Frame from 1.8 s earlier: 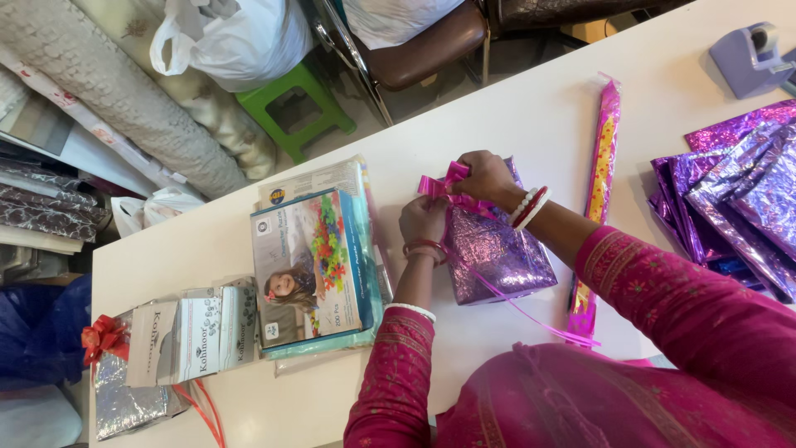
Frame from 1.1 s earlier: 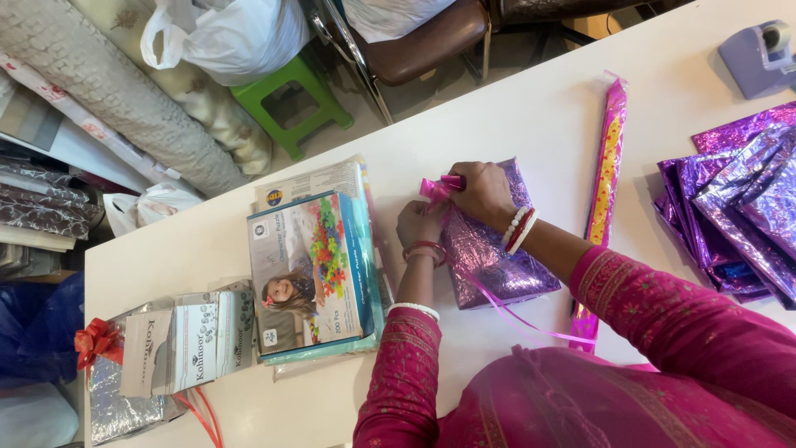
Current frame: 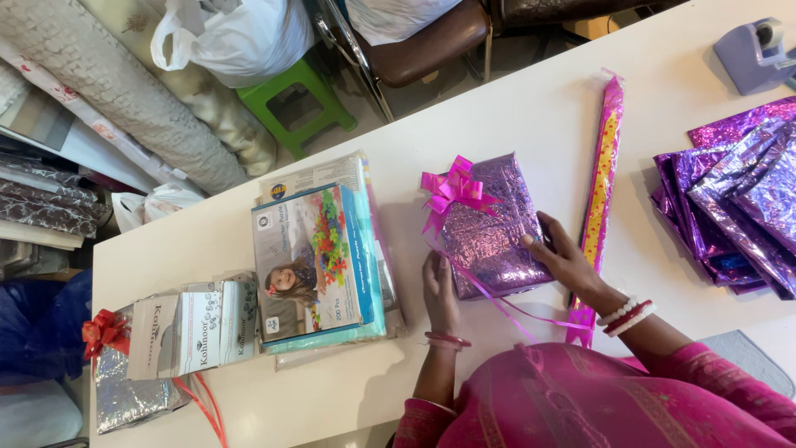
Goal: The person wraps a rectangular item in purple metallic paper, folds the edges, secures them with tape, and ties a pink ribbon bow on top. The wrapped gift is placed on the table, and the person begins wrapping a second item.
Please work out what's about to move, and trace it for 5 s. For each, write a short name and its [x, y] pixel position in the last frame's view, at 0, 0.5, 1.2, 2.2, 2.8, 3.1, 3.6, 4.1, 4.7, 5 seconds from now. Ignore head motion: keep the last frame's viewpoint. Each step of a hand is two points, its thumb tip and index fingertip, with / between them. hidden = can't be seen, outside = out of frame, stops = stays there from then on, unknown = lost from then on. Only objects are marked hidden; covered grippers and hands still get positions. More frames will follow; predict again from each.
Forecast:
purple wrapped gift with pink bow: [489, 228] [466, 211] [487, 277] outside [81, 360] [57, 369] stops
purple metallic wrapping sheet: [769, 193] [769, 193] [769, 193] [769, 193] [769, 193] [769, 193] [769, 193] [741, 172] [450, 207] [402, 258]
left hand: [443, 261]/[436, 247] [441, 251]/[427, 231] [482, 325]/[450, 287] outside/[64, 435] [93, 406]/[67, 408] [158, 439]/[137, 447] [400, 322]/[396, 324] [461, 281]/[461, 272] [425, 251]/[440, 235] [358, 258]/[366, 230]
right hand: [525, 236]/[536, 213] [494, 231]/[507, 195] [539, 292]/[539, 259] outside/[109, 378] [162, 438]/[171, 357] outside/[260, 441] [567, 255]/[567, 259] [663, 191]/[668, 195] [450, 284]/[445, 281] [518, 216]/[489, 207]

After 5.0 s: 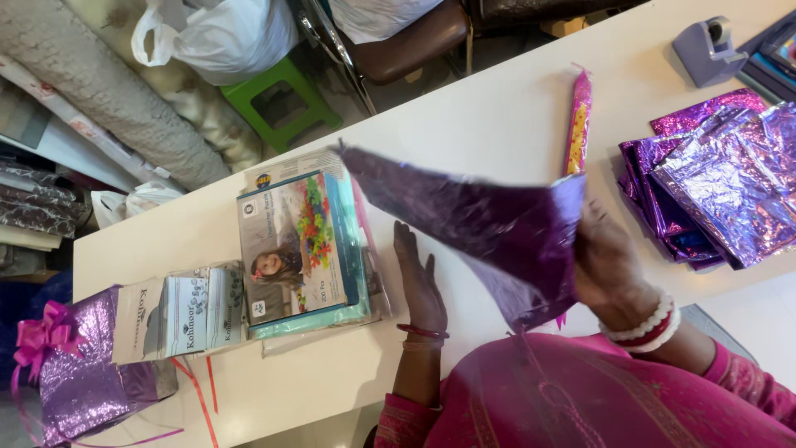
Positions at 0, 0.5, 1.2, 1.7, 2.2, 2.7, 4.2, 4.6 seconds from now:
purple metallic wrapping sheet: [498, 230] [476, 210] [482, 218] [484, 219] [511, 199] [495, 186] [449, 194] [449, 194]
left hand: [396, 250]/[396, 223] [402, 257]/[385, 258] [404, 271]/[420, 249] [398, 268]/[435, 247] [406, 273]/[379, 257] [417, 204]/[362, 187] [340, 324]/[297, 337] [280, 304]/[254, 305]
right hand: [578, 198]/[547, 189] [573, 170]/[569, 168] [444, 301]/[447, 253] [454, 253]/[464, 254] [653, 191]/[660, 200] [551, 309]/[549, 311] [489, 250]/[497, 237] [344, 263]/[357, 226]

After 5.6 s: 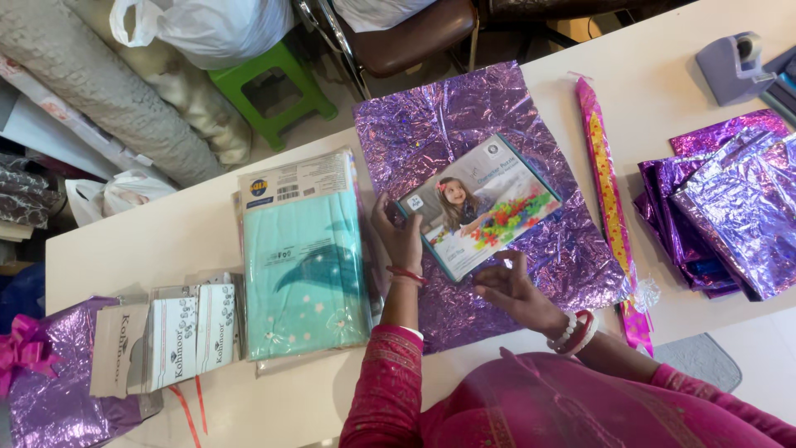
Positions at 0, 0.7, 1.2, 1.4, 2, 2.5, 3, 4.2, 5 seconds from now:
purple metallic wrapping sheet: [498, 249] [498, 249] [498, 249] [483, 252] [502, 294] [522, 318] [497, 261] [504, 282] [490, 240]
puzzle box with girl picture: [479, 207] [472, 194] [481, 233] stops
left hand: [417, 213]/[389, 196] [451, 235]/[406, 210] [452, 252]/[399, 225] [483, 350]/[464, 305] [434, 350]/[442, 338] [422, 309]/[423, 295] [438, 279]/[404, 258] [475, 317]/[474, 270] [496, 302]/[483, 255]
right hand: [482, 290]/[493, 257] [532, 237]/[548, 207] [532, 245]/[548, 211] [560, 331]/[555, 292] [607, 314]/[600, 307] [615, 264]/[610, 253] [568, 231]/[571, 223] [499, 307]/[492, 236] [487, 189]/[477, 130]

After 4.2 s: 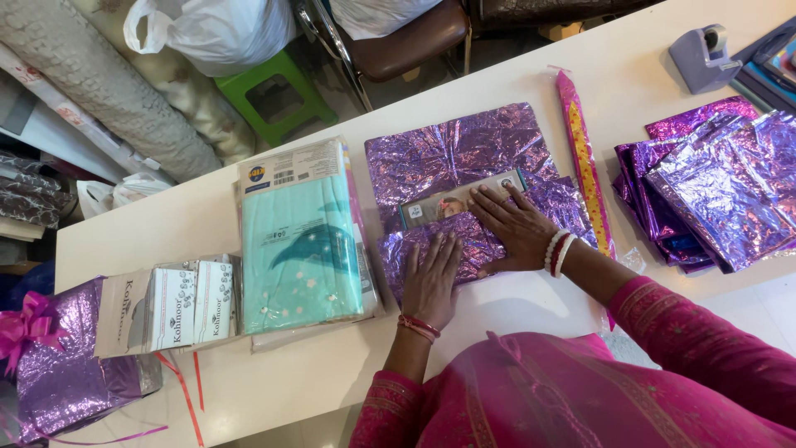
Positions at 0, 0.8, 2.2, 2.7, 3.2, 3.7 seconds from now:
purple metallic wrapping sheet: [473, 224] [477, 210] [486, 228] [493, 249] [492, 246] [493, 233]
left hand: [459, 284]/[458, 238] [478, 267]/[466, 223] [398, 224]/[380, 221] [392, 282]/[384, 276] [395, 250]/[380, 232] [459, 283]/[444, 251]
right hand: [480, 269]/[473, 201] [474, 167]/[465, 111] [482, 289]/[475, 231] [515, 297]/[502, 253] [516, 294]/[503, 252] [497, 289]/[493, 248]

